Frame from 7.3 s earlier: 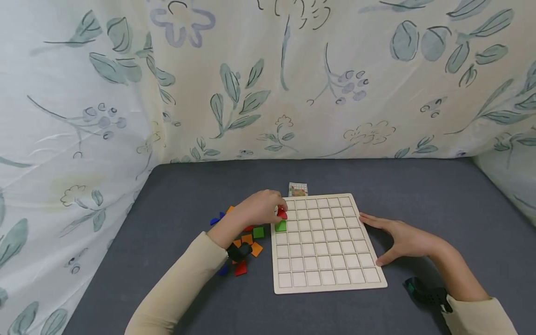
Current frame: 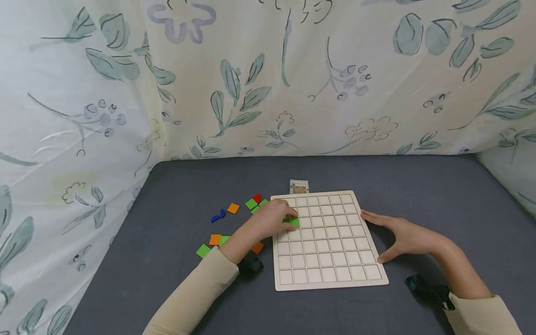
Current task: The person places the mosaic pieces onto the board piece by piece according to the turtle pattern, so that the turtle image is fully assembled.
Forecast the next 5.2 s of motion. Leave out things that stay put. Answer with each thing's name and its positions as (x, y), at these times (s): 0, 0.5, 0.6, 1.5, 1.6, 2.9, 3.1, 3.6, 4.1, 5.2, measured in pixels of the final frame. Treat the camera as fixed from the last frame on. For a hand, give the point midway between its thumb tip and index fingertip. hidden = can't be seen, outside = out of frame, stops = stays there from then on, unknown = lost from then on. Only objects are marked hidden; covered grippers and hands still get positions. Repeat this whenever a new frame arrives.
green square tile: (255, 209) (255, 209) (255, 209) (255, 209) (255, 209) (258, 207) (258, 211) (258, 214) (276, 218) (295, 230)
left hand: (299, 225) (296, 220) (292, 219) (262, 211) (263, 212) (261, 208) (262, 212) (263, 217) (281, 220) (302, 235)

